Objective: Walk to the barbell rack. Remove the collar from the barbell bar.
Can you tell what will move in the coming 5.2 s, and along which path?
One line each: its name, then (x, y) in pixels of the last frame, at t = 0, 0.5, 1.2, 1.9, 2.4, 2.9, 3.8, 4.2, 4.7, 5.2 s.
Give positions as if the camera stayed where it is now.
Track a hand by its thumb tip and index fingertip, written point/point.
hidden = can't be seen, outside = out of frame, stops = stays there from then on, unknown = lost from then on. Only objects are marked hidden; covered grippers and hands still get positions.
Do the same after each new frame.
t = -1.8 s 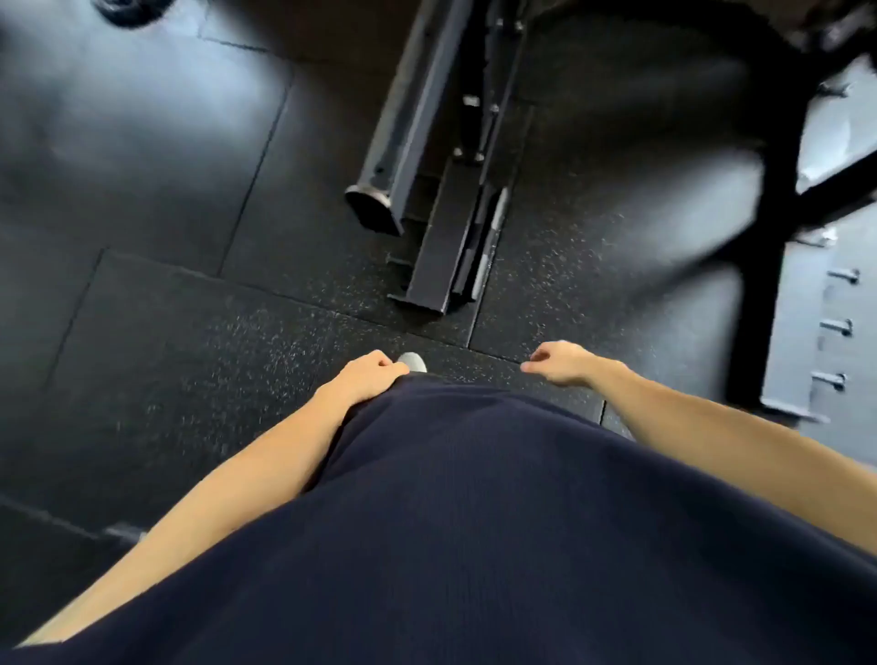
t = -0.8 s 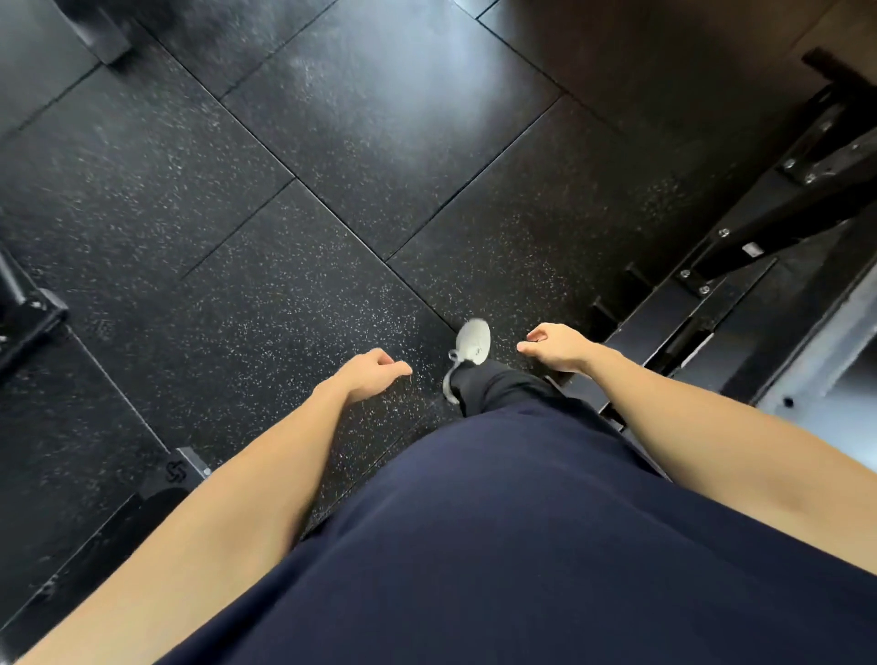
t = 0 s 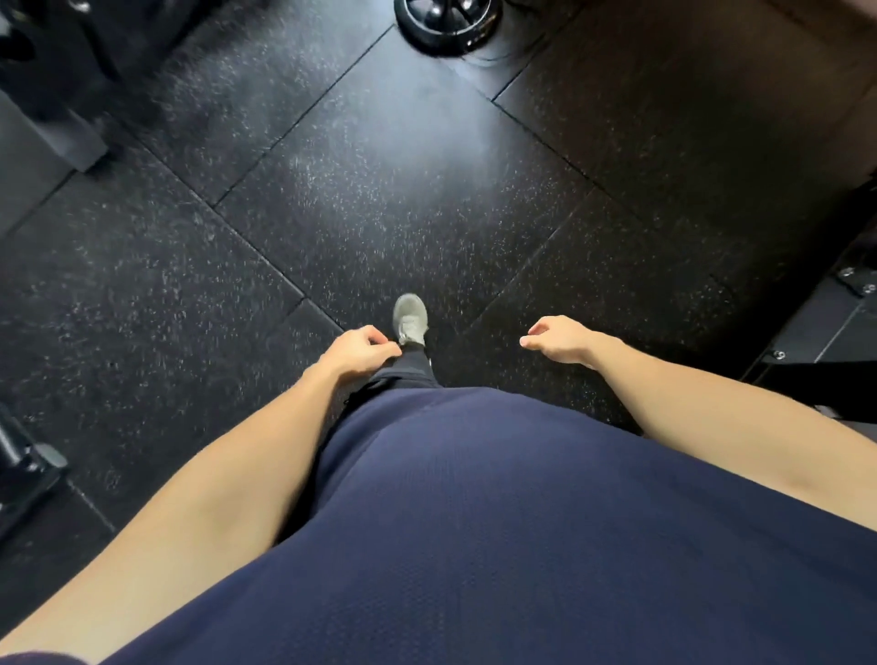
left hand: (402, 348)/(392, 350) (397, 119)/(390, 125) outside outside outside/(772, 13) outside unknown
right hand: (520, 340)/(529, 335) (503, 149)/(516, 161) (590, 26)/(599, 52) (587, 42)/(585, 87) (666, 49)/(672, 109) outside unknown

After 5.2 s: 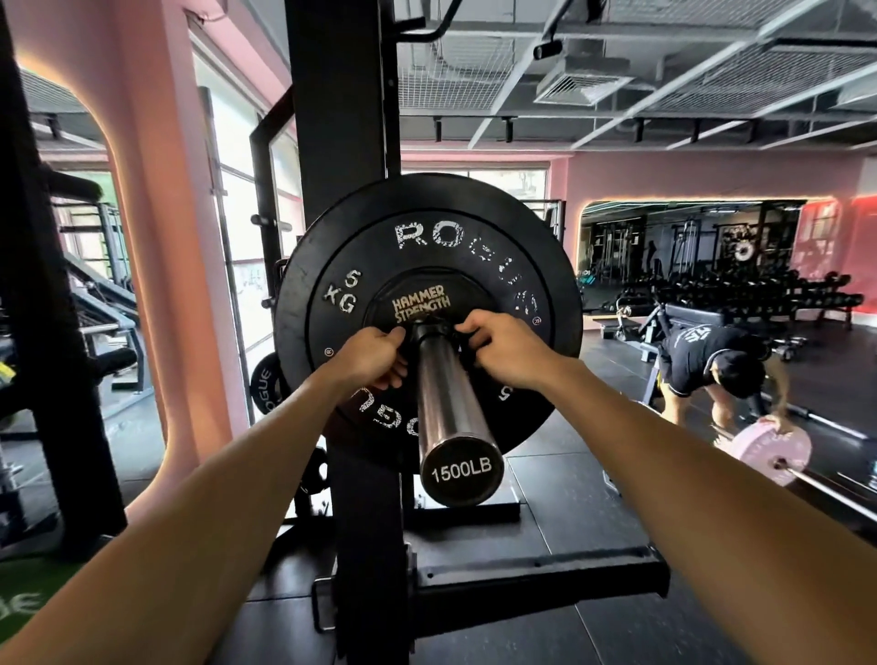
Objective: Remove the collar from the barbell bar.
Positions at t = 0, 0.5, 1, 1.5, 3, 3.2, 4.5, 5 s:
black barbell collar: (432, 337) (437, 334) (434, 339) (436, 333) (440, 339) (444, 346) (554, 589) (796, 653)
left hand: (402, 328)/(408, 368) (402, 321)/(407, 355) (419, 316)/(416, 338) (425, 309)/(412, 331) (425, 323)/(410, 339) (427, 326)/(415, 343) (598, 607)/(520, 550) outside
right hand: (490, 355)/(456, 336) (494, 364)/(462, 352) (480, 345)/(463, 336) (462, 314)/(473, 352) (476, 319)/(479, 342) (477, 325)/(478, 352) (634, 487)/(626, 539) (859, 569)/(858, 637)

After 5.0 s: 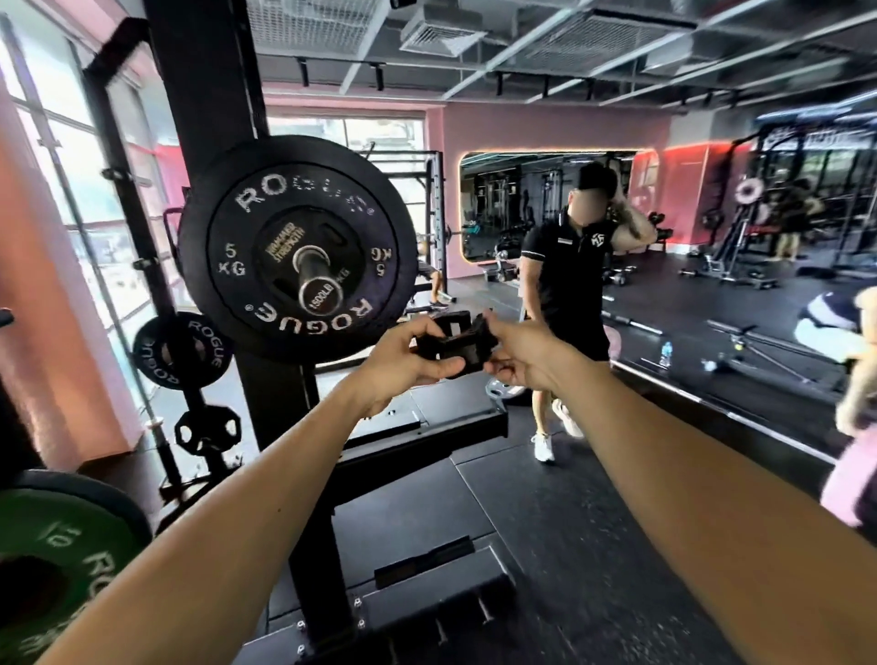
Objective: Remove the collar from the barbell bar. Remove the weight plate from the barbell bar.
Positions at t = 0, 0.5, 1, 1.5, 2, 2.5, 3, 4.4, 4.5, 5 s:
black barbell collar: (455, 343) (486, 326) (478, 361) (479, 399) (477, 414) stops
left hand: (455, 373)/(439, 353) (499, 356)/(478, 307) (481, 377)/(469, 345) (478, 407)/(474, 385) (478, 421)/(471, 399) (478, 423)/(470, 399) (483, 442)/(468, 416) (251, 281)/(229, 246) (248, 275)/(227, 246) (259, 270)/(236, 251)
right hand: (483, 312)/(481, 337) (506, 311)/(508, 320) (490, 350)/(492, 352) (487, 392)/(490, 391) (485, 405)/(487, 409) (492, 406)/(496, 403) (501, 431)/(501, 410) (366, 277)/(369, 242) (367, 270)/(371, 238) (344, 259)/(352, 236)

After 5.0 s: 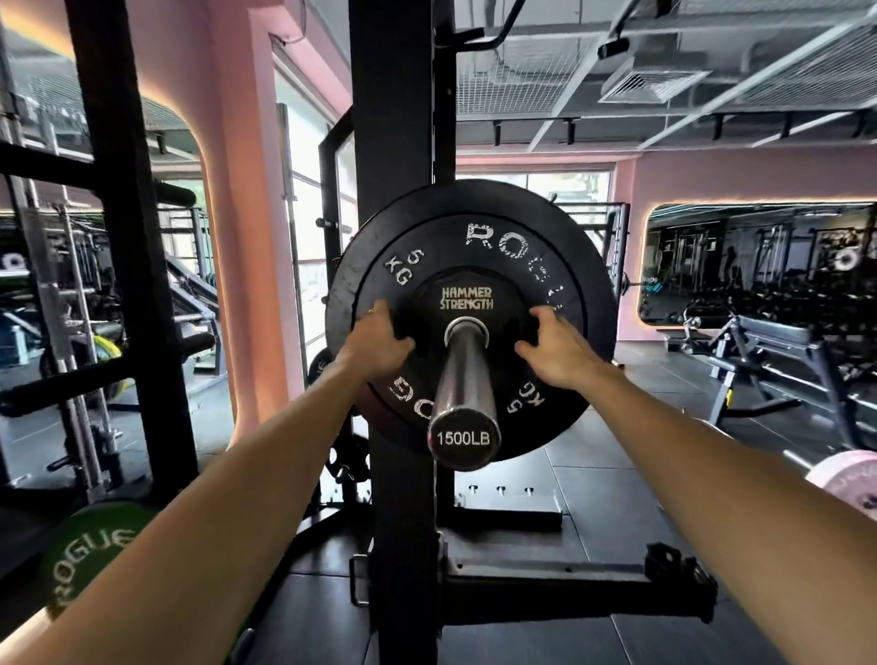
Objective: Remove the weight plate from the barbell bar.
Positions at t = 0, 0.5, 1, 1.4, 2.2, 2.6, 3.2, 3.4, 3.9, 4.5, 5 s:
small black 2.5 kg Hammer Strength plate: (467, 333) (467, 338) (467, 350) (472, 398) (119, 599) outside outside outside outside outside (59, 169)
left hand: (409, 343)/(390, 316) (418, 336)/(403, 307) (413, 356)/(394, 326) (372, 396)/(365, 364) outside unknown
right hand: (517, 344)/(533, 312) (513, 339)/(526, 311) (523, 352)/(540, 317) (552, 393)/(573, 354) outside/(325, 521) unknown

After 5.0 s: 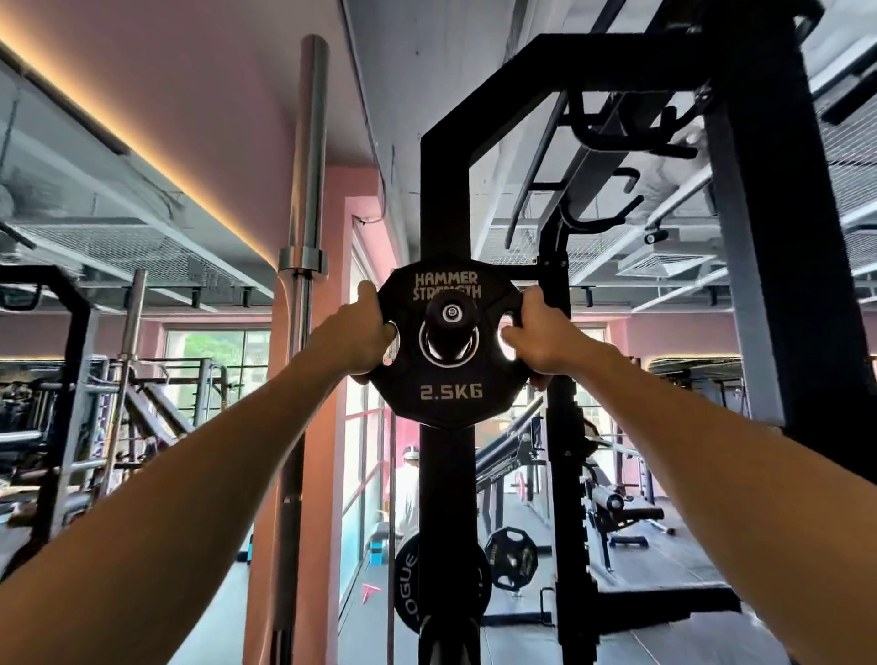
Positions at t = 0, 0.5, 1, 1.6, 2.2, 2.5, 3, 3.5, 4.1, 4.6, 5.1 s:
left hand: (387, 321)/(375, 308) (397, 336)/(388, 323) (420, 411)/(396, 415) (823, 606)/(746, 529) unknown
right hand: (508, 329)/(520, 313) (493, 342)/(506, 332) (510, 392)/(530, 385) outside unknown

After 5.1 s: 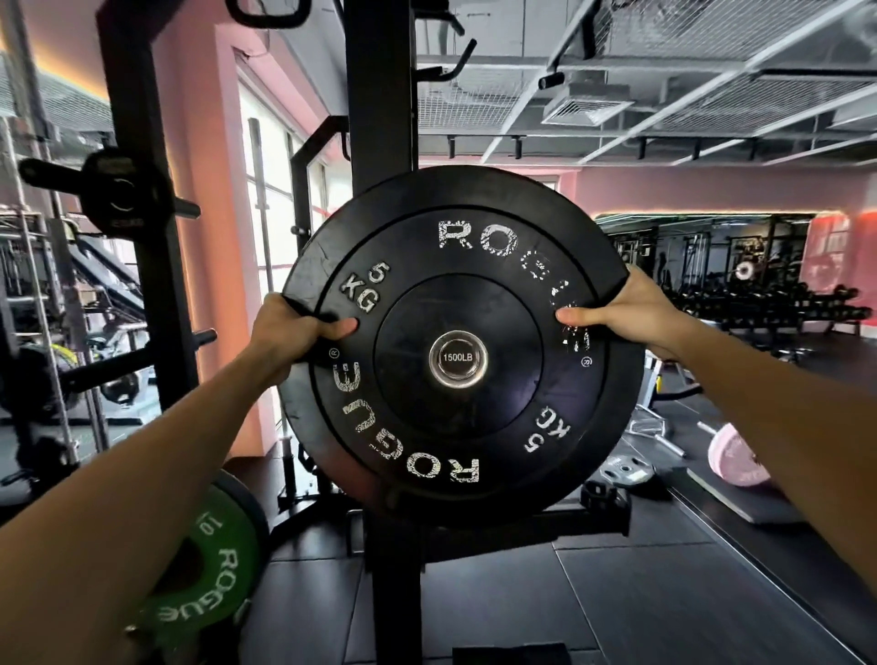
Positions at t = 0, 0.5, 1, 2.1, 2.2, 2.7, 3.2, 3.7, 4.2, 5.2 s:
large black 5 kg Rogue plate: (459, 357) (407, 386) (40, 441) outside outside (42, 375) (114, 366) (157, 354) (147, 350) outside
left hand: (357, 332)/(341, 316) (234, 341)/(206, 305) outside outside outside outside (55, 347)/(59, 333) (99, 336)/(97, 322) (88, 338)/(79, 324) outside
right hand: (561, 324)/(569, 286) (554, 328)/(563, 285) (226, 350)/(300, 283) (17, 325)/(60, 300) (32, 323)/(76, 298) (110, 347)/(137, 327) (164, 349)/(200, 331) (209, 342)/(253, 327) (202, 349)/(246, 332) (46, 368)/(111, 325)

